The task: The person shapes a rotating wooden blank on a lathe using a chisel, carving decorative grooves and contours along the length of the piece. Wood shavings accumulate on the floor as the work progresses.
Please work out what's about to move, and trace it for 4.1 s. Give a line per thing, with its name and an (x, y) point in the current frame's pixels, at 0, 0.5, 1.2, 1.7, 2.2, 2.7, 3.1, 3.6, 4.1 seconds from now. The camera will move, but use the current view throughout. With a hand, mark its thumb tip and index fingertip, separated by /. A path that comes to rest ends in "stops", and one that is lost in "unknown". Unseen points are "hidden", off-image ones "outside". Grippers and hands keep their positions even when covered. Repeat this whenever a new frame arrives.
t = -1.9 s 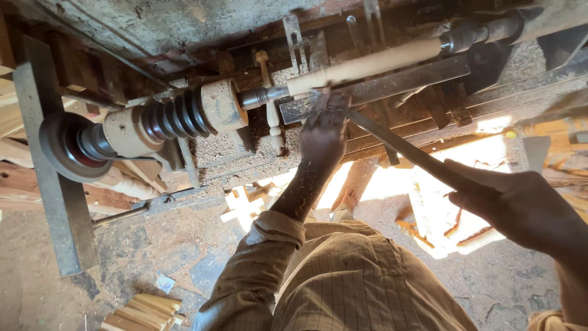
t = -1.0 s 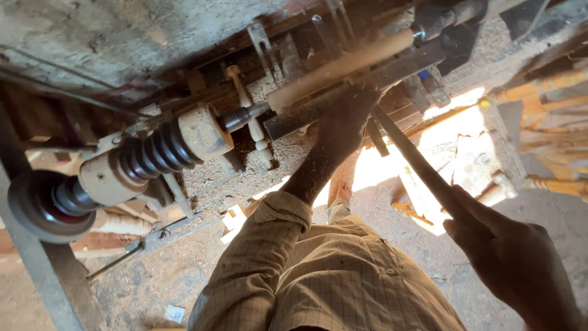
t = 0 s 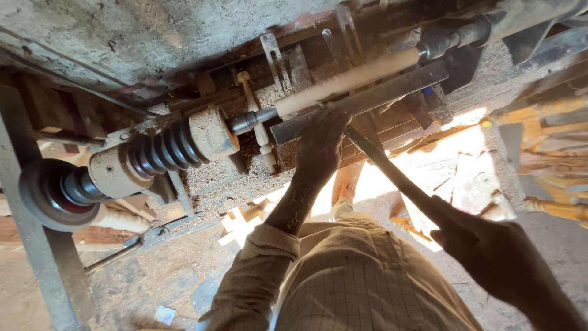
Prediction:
long metal turning chisel: (390, 172) (419, 152) (452, 150) (431, 164) (434, 159) (430, 146) (461, 145) (438, 165) (415, 172)
left hand: (342, 128)/(347, 116) (341, 119)/(353, 103) (389, 104)/(402, 91) (403, 100)/(412, 93) (385, 104)/(394, 96) (362, 109)/(368, 97) (396, 99)/(404, 84) (405, 102)/(416, 92) (375, 112)/(382, 105)
right hand: (435, 237)/(439, 201) (464, 199)/(451, 161) (495, 209)/(496, 178) (440, 223)/(456, 193) (471, 221)/(470, 188) (481, 191)/(472, 163) (500, 196)/(499, 167) (451, 230)/(465, 196) (438, 237)/(448, 193)

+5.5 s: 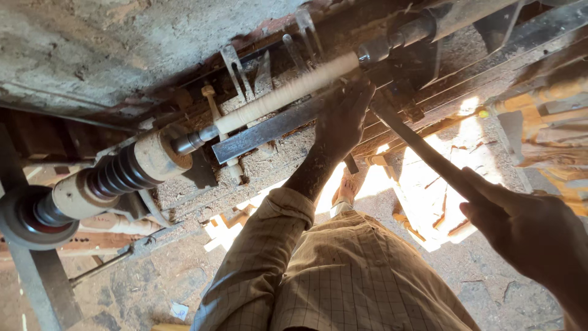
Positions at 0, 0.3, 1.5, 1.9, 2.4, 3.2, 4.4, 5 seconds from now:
long metal turning chisel: (427, 154) (403, 166) (359, 172) (343, 164) (389, 135) (432, 132) (351, 174) (331, 151)
left hand: (362, 103)/(370, 85) (362, 104)/(376, 86) (310, 129)/(313, 120) (285, 137)/(282, 126) (314, 119)/(313, 106) (375, 99)/(377, 83) (301, 136)/(303, 121) (263, 134)/(264, 118)
right hand: (463, 210)/(469, 176) (417, 225)/(431, 195) (407, 237)/(408, 199) (393, 209)/(383, 172) (453, 167)/(436, 142) (470, 191)/(463, 160) (397, 238)/(402, 200) (390, 191)/(374, 154)

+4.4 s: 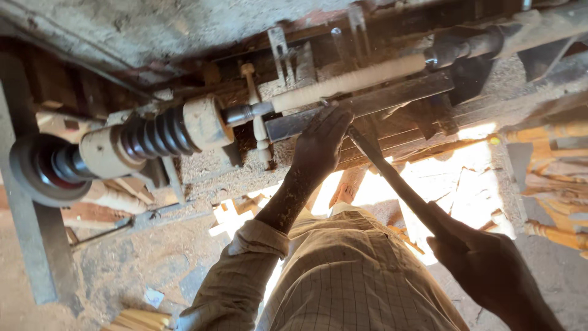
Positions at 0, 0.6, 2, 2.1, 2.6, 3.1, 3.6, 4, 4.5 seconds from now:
long metal turning chisel: (391, 176) (374, 150) (463, 156) (456, 164) (416, 183) (380, 188) (377, 175) (376, 164) (385, 154)
left hand: (344, 131)/(351, 116) (304, 123)/(309, 107) (406, 107)/(422, 93) (406, 108)/(423, 95) (390, 117)/(398, 110) (338, 129)/(347, 122) (316, 131)/(321, 116) (305, 127)/(307, 110) (308, 121)/(313, 108)
right hand: (431, 244)/(437, 209) (433, 198)/(419, 159) (502, 223)/(505, 194) (482, 232)/(491, 201) (421, 251)/(442, 223) (411, 266)/(423, 229) (424, 234)/(421, 198) (430, 210)/(419, 177) (440, 198)/(431, 168)

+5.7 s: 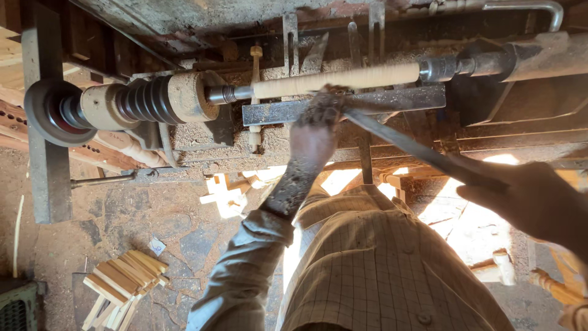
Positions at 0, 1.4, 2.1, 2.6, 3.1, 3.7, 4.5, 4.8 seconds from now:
long metal turning chisel: (412, 148) (427, 198) (374, 200) (379, 175) (487, 174) (438, 198) (414, 200) (369, 210)
left hand: (329, 107)/(340, 96) (433, 128)/(442, 126) (341, 130)/(351, 123) (316, 124)/(320, 109) (403, 117)/(416, 102) (415, 132)/(434, 117) (439, 127)/(451, 120) (353, 143)/(368, 137)
right hand: (455, 197)/(452, 166) (398, 266)/(437, 247) (384, 286)/(413, 252) (416, 231)/(421, 197) (495, 250)/(499, 223) (439, 281)/(458, 257) (375, 262)/(415, 247) (364, 291)/(387, 286)

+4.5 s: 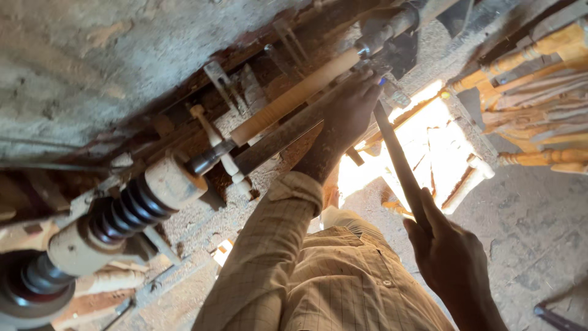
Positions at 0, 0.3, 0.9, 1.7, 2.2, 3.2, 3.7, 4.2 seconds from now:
long metal turning chisel: (398, 158) (369, 189) (330, 212) (327, 215) (326, 216) (320, 220) stops
left hand: (376, 94)/(381, 84) (322, 144)/(332, 132) (282, 163)/(287, 144) (277, 156)/(285, 142) (278, 157)/(287, 142) (274, 157)/(284, 144) (279, 154)/(289, 144) (282, 154)/(291, 142)
right hand: (407, 225)/(426, 193) (408, 256)/(420, 240) (373, 279)/(372, 240) (365, 291)/(370, 248) (365, 296)/(371, 250) (353, 298)/(362, 260) (348, 302)/(359, 261) (347, 304)/(360, 263)

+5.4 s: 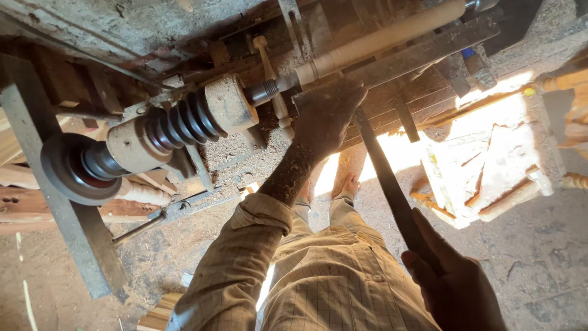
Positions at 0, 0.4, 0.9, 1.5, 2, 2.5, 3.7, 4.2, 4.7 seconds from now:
long metal turning chisel: (386, 177) (395, 171) (409, 162) (391, 167) (405, 155) (399, 164) (411, 152) (424, 153) (413, 152)
left hand: (344, 107)/(363, 91) (345, 102)/(363, 89) (347, 97)/(362, 88) (347, 101)/(365, 86) (348, 96)/(364, 82) (361, 98)/(376, 82) (362, 100)/(369, 86) (360, 93)/(366, 83) (360, 96)/(366, 83)
right hand: (403, 252)/(420, 216) (423, 245)/(435, 203) (449, 233)/(453, 200) (418, 240)/(424, 200) (445, 225)/(448, 186) (432, 243)/(436, 207) (462, 220)/(457, 180) (477, 214)/(476, 178) (467, 221)/(463, 184)

